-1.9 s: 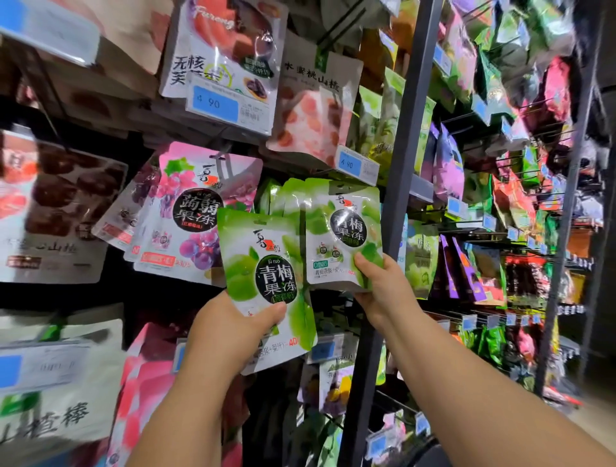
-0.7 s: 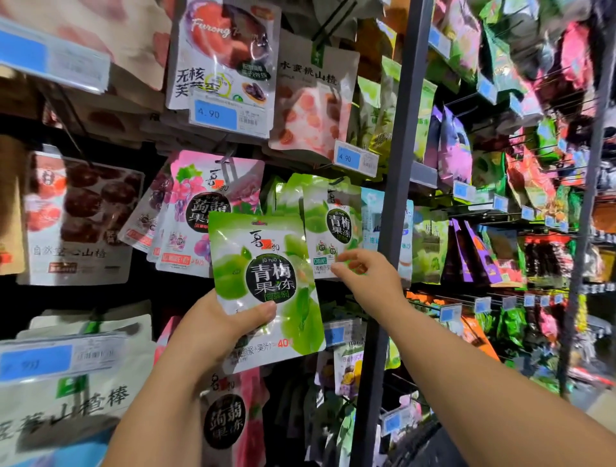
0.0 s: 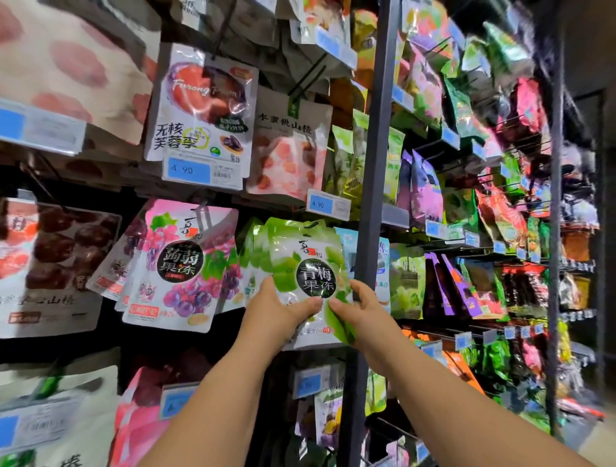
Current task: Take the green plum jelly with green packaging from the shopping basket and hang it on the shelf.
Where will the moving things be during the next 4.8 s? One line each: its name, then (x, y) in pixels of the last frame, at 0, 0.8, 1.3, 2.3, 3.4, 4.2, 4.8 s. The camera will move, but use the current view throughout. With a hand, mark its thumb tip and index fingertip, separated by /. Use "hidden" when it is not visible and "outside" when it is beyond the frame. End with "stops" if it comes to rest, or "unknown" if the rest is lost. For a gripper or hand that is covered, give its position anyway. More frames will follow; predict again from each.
green plum jelly pouch: (310, 284) (317, 270) (317, 263) (314, 271) (314, 270) hidden hidden
left hand: (322, 298)/(287, 278) (330, 272)/(289, 234) (329, 265)/(291, 222) (313, 291)/(282, 258) outside/(380, 450) outside outside
right hand: (328, 301)/(335, 281) (336, 274)/(342, 254) (331, 272)/(339, 249) (328, 286)/(340, 262) (404, 427)/(402, 423) outside outside

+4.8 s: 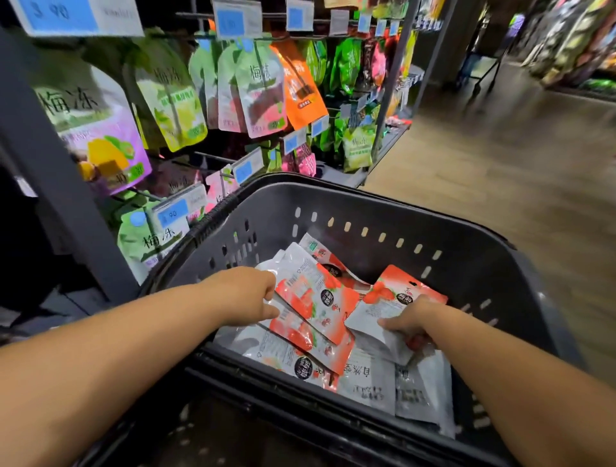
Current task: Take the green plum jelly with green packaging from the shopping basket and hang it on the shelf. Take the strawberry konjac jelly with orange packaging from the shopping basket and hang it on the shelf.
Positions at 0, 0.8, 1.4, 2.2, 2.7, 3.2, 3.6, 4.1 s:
orange strawberry konjac jelly pouch: (393, 310) (403, 288) (362, 300) (311, 260) (296, 236) (250, 220) (236, 232) (242, 233)
left hand: (277, 310)/(266, 300) (304, 333)/(290, 317) (311, 324)/(293, 312) (294, 304)/(288, 278) (279, 251)/(284, 245) (265, 248)/(259, 238) (255, 258)/(247, 247) (259, 260)/(251, 246)
right hand: (381, 327)/(416, 320) (399, 283)/(444, 244) (352, 294)/(355, 300) (290, 257)/(290, 279) (300, 255)/(307, 258) (318, 264)/(322, 263) (351, 281)/(362, 263) (347, 272)/(350, 279)

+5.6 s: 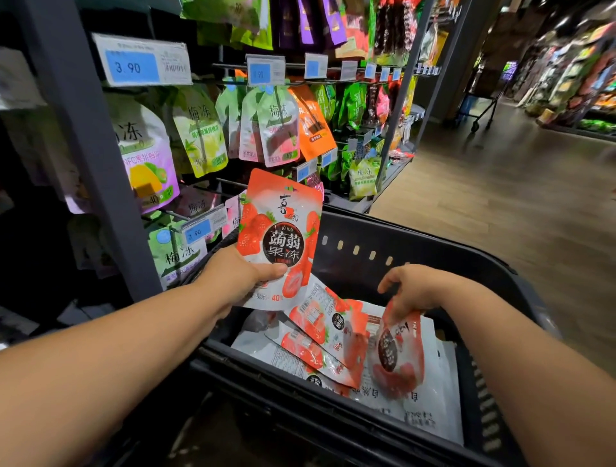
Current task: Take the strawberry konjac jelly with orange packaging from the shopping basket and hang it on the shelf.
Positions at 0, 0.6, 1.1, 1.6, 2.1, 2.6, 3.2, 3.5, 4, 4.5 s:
orange strawberry konjac jelly pouch: (279, 243) (279, 243) (282, 246) (280, 253) (270, 231) (207, 227) (94, 247) (72, 254) (31, 238) (34, 235)
orange strawberry konjac jelly pouch: (396, 350) (390, 338) (385, 314) (378, 307) (354, 222) (273, 219) (88, 247) (86, 268) (71, 268) (80, 267)
left hand: (288, 270)/(280, 258) (287, 273)/(280, 262) (289, 277)/(282, 261) (286, 281)/(277, 269) (285, 251)/(276, 245) (253, 243)/(224, 264) (117, 279)/(99, 271) (63, 290)/(47, 274) (23, 271)/(7, 254) (30, 265)/(12, 250)
right hand: (387, 324)/(377, 293) (406, 334)/(383, 286) (397, 298)/(400, 286) (384, 307)/(388, 306) (367, 226)/(368, 234) (301, 210)/(306, 228) (185, 305)/(199, 245) (199, 310)/(212, 257) (181, 313)/(194, 257) (187, 310)/(192, 260)

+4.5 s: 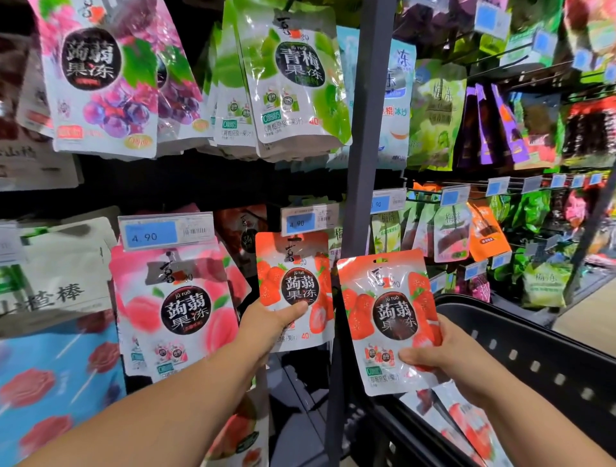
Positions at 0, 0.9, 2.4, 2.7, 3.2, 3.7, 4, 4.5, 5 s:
orange strawberry konjac jelly pouch: (295, 289) (265, 287) stops
orange strawberry konjac jelly pouch: (392, 321) (376, 316) (294, 288) (299, 289) stops
orange strawberry konjac jelly pouch: (470, 422) (470, 422) (470, 422) (470, 422) (470, 422) (470, 422) (510, 445) (513, 462) (514, 447)
left hand: (307, 308)/(299, 297) (380, 331)/(343, 307) (302, 310)/(286, 300) (298, 320)/(298, 329) (405, 363)/(394, 365) (451, 402)/(430, 386) (458, 432)/(431, 413) outside/(426, 448) (450, 465)/(421, 442)
right hand: (404, 365)/(401, 330) (373, 353)/(382, 321) (410, 321)/(396, 319) (413, 325)/(399, 323) (449, 351)/(444, 353) (500, 430)/(501, 428) outside outside/(543, 464) outside

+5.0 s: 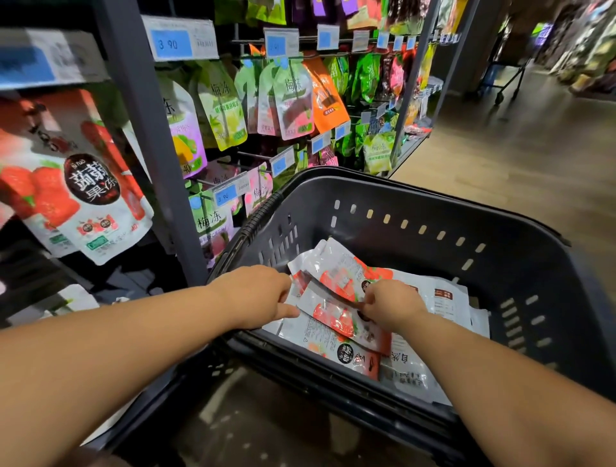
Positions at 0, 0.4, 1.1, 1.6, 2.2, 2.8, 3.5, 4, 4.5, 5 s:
orange strawberry konjac jelly pouch: (348, 276) (367, 256) (300, 268) (282, 241) (279, 234) (283, 218) (286, 215) (300, 144) (313, 98) (211, 135)
orange strawberry konjac jelly pouch: hidden (347, 306) (347, 306) (339, 290) (334, 291) (368, 272) (360, 273) (362, 221) (386, 211) (317, 198)
left hand: (299, 309)/(275, 302) (288, 304)/(268, 293) (292, 292)/(266, 292) (276, 259)/(253, 271) (275, 254)/(259, 264) (277, 240)/(262, 250) (282, 239)/(267, 250) (306, 212)/(291, 235) (361, 204)/(343, 223) (285, 208)/(277, 214)
right hand: (369, 305)/(369, 308) (364, 235)/(356, 234) (283, 245)/(280, 241) (350, 310)/(353, 284) (357, 305)/(351, 297) (369, 221)/(370, 224) (348, 241)/(353, 241) (340, 146)/(338, 147) (324, 118)/(333, 117) (296, 91)/(339, 41)

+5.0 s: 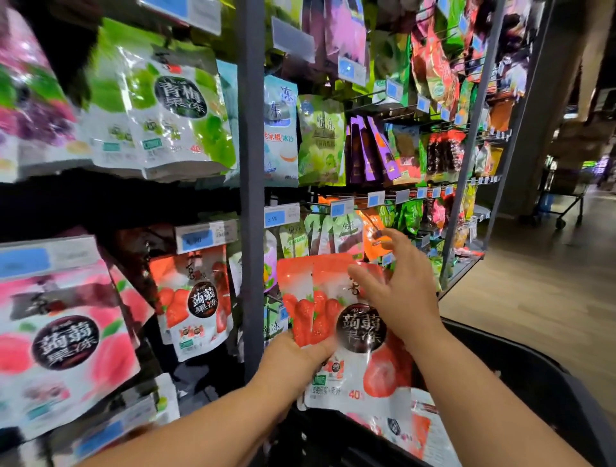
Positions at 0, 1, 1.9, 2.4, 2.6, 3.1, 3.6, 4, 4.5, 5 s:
orange strawberry konjac jelly pouch: (303, 308) (195, 322) (201, 307) (193, 308) (190, 308) (175, 303) (175, 303) hidden hidden hidden
orange strawberry konjac jelly pouch: (358, 335) (274, 315) (279, 318) (274, 321) (271, 321) (249, 320) (237, 318) (205, 314) (200, 307) (194, 306)
left hand: (334, 337)/(328, 340) (203, 318)/(197, 349) (201, 304)/(201, 319) (186, 301)/(186, 316) (173, 305)/(170, 324) (236, 329)/(214, 331) (243, 355)/(240, 334) (216, 349)/(209, 333) (212, 335)/(202, 325) (208, 330)/(195, 322)
right hand: (348, 264)/(376, 234) (274, 344)/(276, 328) (283, 345)/(282, 330) (277, 348)/(278, 333) (273, 348)/(274, 332) (259, 349)/(256, 340) (260, 337)/(250, 331) (275, 325)/(266, 324) (293, 341)/(289, 349) (277, 377)/(287, 381)

